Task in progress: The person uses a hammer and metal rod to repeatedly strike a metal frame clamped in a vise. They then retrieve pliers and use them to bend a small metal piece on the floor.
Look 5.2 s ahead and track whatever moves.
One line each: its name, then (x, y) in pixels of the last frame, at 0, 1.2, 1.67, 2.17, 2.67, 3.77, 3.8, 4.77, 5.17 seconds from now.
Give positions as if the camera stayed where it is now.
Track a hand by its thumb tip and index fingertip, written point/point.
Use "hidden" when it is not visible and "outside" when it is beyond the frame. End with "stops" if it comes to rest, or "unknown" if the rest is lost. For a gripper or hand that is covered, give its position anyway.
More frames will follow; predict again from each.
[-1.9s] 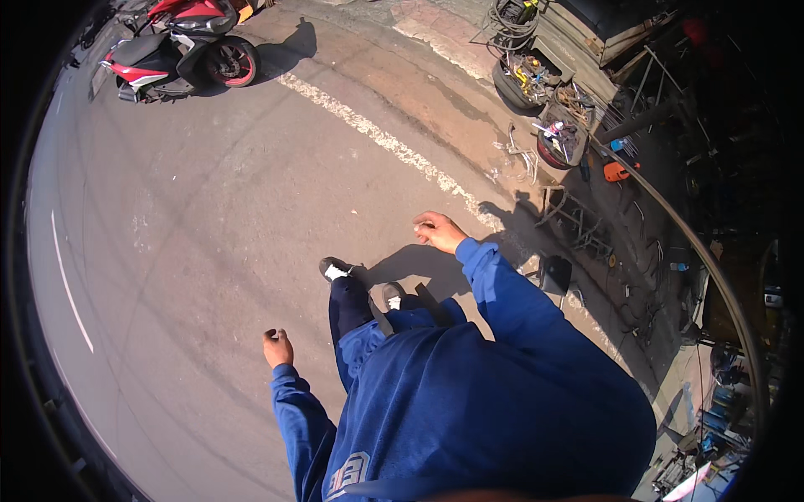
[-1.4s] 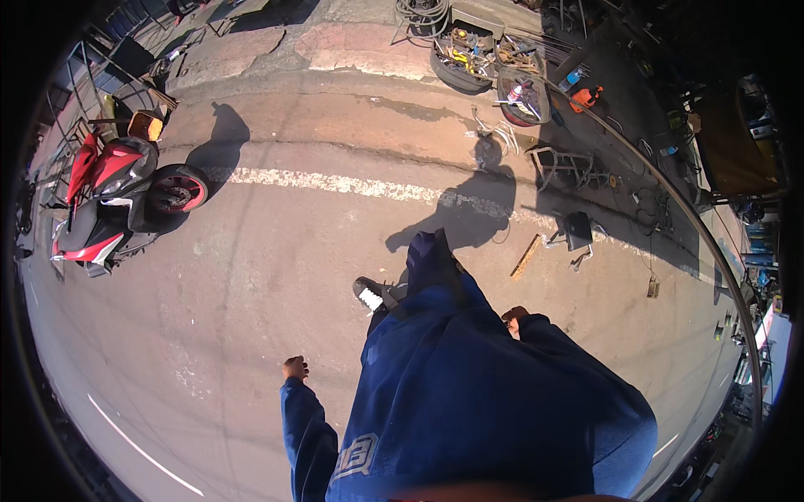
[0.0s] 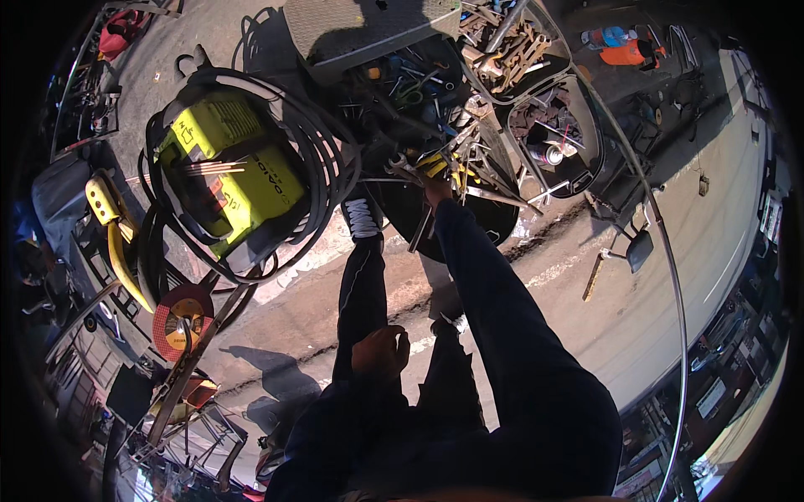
yellow-handled locking pliers: (422, 167) (566, 416) (569, 455) (542, 416) (607, 391) (710, 273) (713, 269) (738, 162) (734, 77)
left hand: (400, 334)/(397, 331) (556, 427)/(562, 414) (575, 466)/(573, 459) (632, 487)/(626, 489) (697, 445)/(695, 448) unknown
right hand: (425, 174)/(424, 175) (549, 430)/(549, 421) (569, 443)/(566, 434) (544, 412)/(538, 409) (600, 390)/(594, 390) (710, 265)/(707, 265) (713, 260)/(710, 260) (733, 149)/(731, 152) (733, 68)/(730, 70)

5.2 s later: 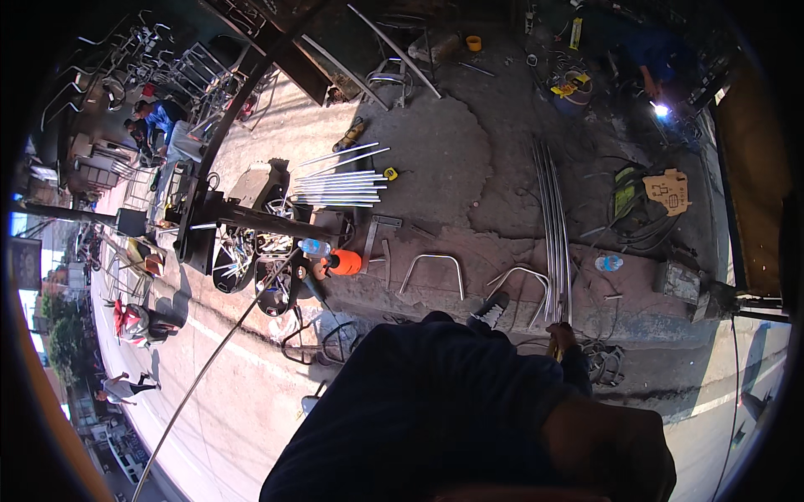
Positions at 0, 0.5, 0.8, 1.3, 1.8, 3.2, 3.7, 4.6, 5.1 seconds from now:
yellow-handled locking pliers: (557, 341) hidden hidden hidden (557, 125) (488, 53) (497, 73) (483, 40) (482, 42)
left hand: (625, 485)/(641, 480) (699, 260)/(715, 257) (647, 96)/(669, 102) outside (480, 51)/(475, 54) (478, 60)/(478, 65) (493, 84)/(494, 90) (472, 49)/(466, 49) (469, 51)/(471, 55)
right hand: (553, 325)/(555, 330) (536, 252)/(540, 261) (528, 222)/(531, 234) (539, 176)/(540, 187) (557, 108)/(553, 119) (491, 51)/(489, 51) (499, 70)/(488, 69) (488, 43)/(479, 40) (487, 44)/(477, 39)

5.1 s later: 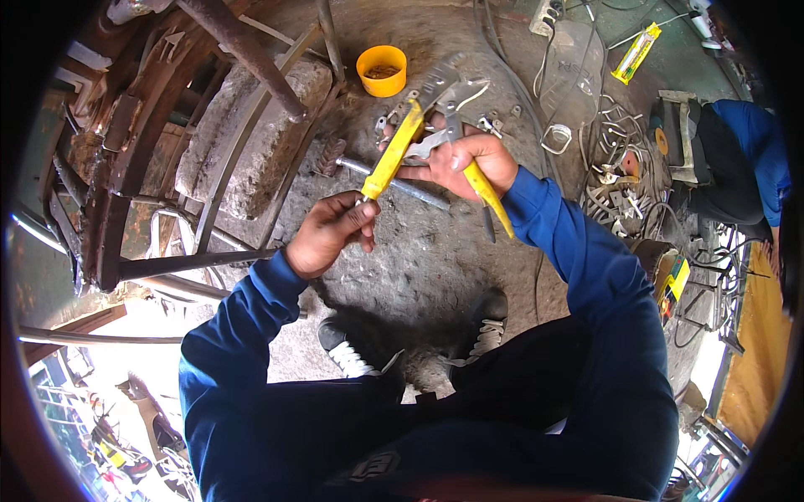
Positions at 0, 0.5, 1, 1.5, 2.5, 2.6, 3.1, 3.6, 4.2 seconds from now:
yellow-handled locking pliers: (430, 136) (461, 140) (438, 141) (425, 147) (429, 142) (427, 146) (425, 154) (420, 170) (447, 155)
left hand: (364, 202)/(374, 213) (366, 215)/(404, 235) (380, 221)/(401, 239) (362, 229)/(392, 238) (366, 218)/(373, 231) (373, 221)/(364, 227) (373, 204)/(382, 211) (366, 203)/(390, 215) (421, 236)/(436, 209)
right hand: (456, 164)/(402, 123) (438, 153)/(423, 123) (450, 181)/(408, 130) (449, 187)/(406, 137) (457, 182)/(404, 127) (456, 184)/(406, 128) (458, 198)/(407, 143) (442, 237)/(392, 186) (419, 194)/(402, 151)

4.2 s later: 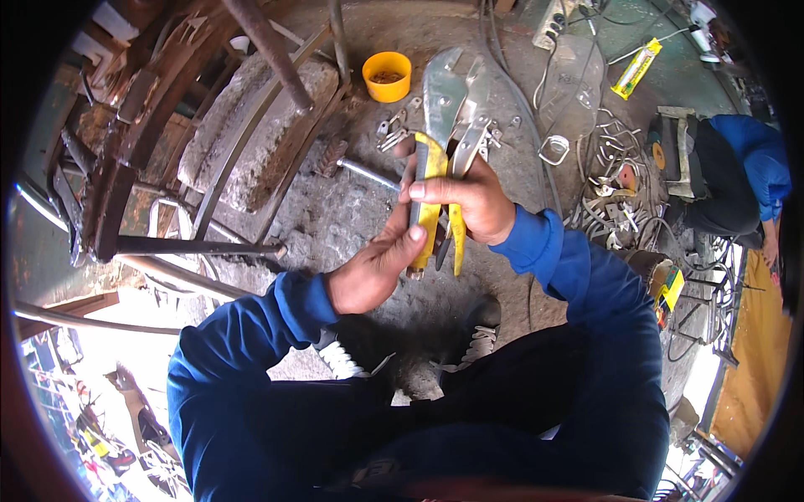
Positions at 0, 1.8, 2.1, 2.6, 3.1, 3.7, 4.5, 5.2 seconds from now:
yellow-handled locking pliers: (446, 153) (415, 187) (415, 190) (415, 190) (418, 193) (379, 226) (391, 220) (380, 208)
left hand: (418, 230)/(433, 207) (393, 252)/(394, 267) (395, 256)/(387, 264) (404, 257)/(394, 264) (423, 275)/(422, 282) (363, 308)/(374, 310) (373, 280)/(376, 288) (375, 288)/(378, 280)
right hand: (417, 188)/(403, 148) (440, 217)/(404, 188) (434, 218)/(407, 192) (422, 213)/(405, 194) (405, 234)/(394, 203) (416, 260)/(387, 241) (412, 248)/(398, 231) (410, 241)/(411, 233)

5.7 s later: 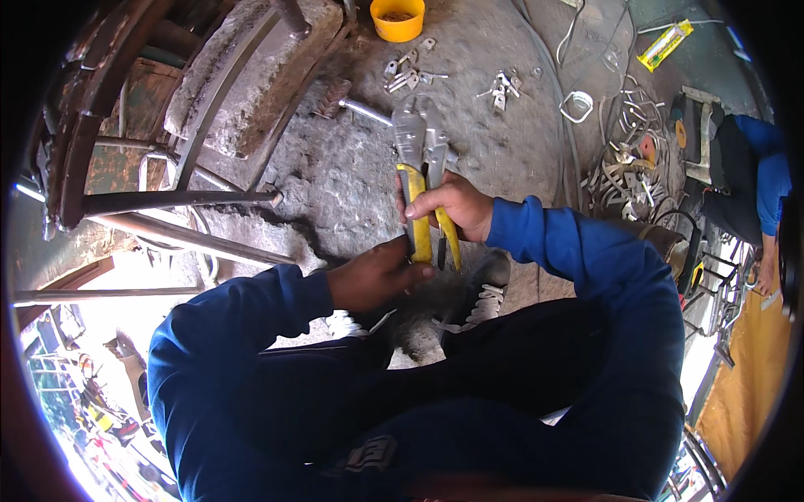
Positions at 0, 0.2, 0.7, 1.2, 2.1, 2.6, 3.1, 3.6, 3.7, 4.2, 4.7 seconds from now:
yellow-handled locking pliers: (422, 176) (427, 173) (422, 166) (427, 161) (421, 160) (417, 164) (495, 191) (446, 203) (415, 191) (327, 176) (340, 189)
small flat metal bracket: (391, 68) (391, 68) (391, 68) (391, 68) (391, 68) (391, 68) (391, 68) (380, 71) (373, 84) (320, 87) (316, 90)
left hand: (426, 275)/(422, 262) (427, 271)/(425, 258) (383, 244)/(409, 260) (394, 227)/(388, 240) (403, 225)/(404, 235) (405, 234)/(397, 238) (381, 74)/(380, 59) (382, 70)/(379, 68) (377, 73)/(378, 73) (309, 93)/(312, 101) (302, 94)/(307, 90)
right hand: (408, 215)/(396, 200) (435, 231)/(392, 186) (462, 182)/(400, 165) (436, 175)/(414, 170) (433, 165)/(412, 163) (413, 166)/(409, 170) (498, 190)/(487, 194) (442, 213)/(434, 204) (414, 204)/(408, 190) (320, 184)/(317, 170) (348, 225)/(329, 194)

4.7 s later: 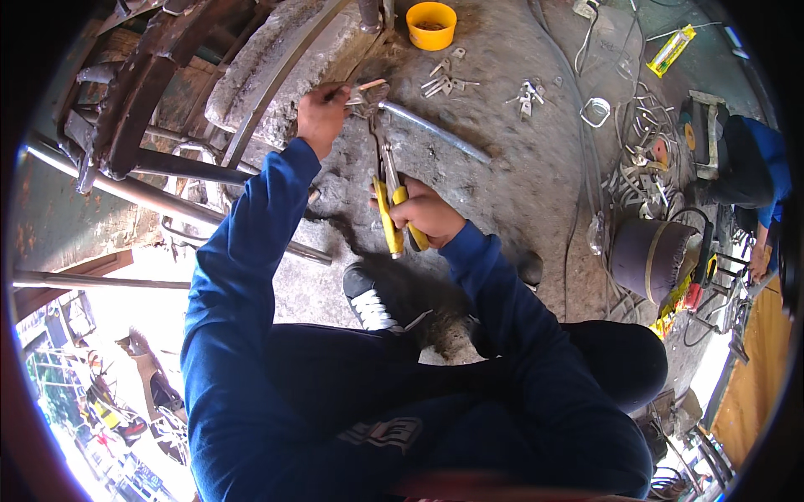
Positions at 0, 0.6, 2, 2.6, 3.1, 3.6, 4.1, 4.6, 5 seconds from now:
yellow-handled locking pliers: (387, 182) (470, 108) (466, 110) (430, 160) (418, 138) (417, 129) (423, 148) (376, 217) (375, 216)
small flat metal bracket: (364, 88) (357, 203) (385, 190) (348, 136) (357, 194) (357, 211) (336, 189) (323, 159) (329, 161)
left hand: (349, 91)/(353, 88) (393, 154)/(413, 180) (400, 173)/(397, 168) (353, 128)/(358, 123) (354, 184)/(367, 176) (362, 184)/(379, 199) (343, 172)/(357, 174) (309, 132)/(332, 137) (327, 138)/(342, 143)
right hand: (395, 216)/(375, 187) (495, 141)/(465, 84) (487, 121)/(464, 88) (443, 205)/(402, 179) (433, 195)/(388, 152) (440, 149)/(384, 125) (436, 154)/(399, 149) (369, 242)/(370, 236) (369, 239)/(373, 231)

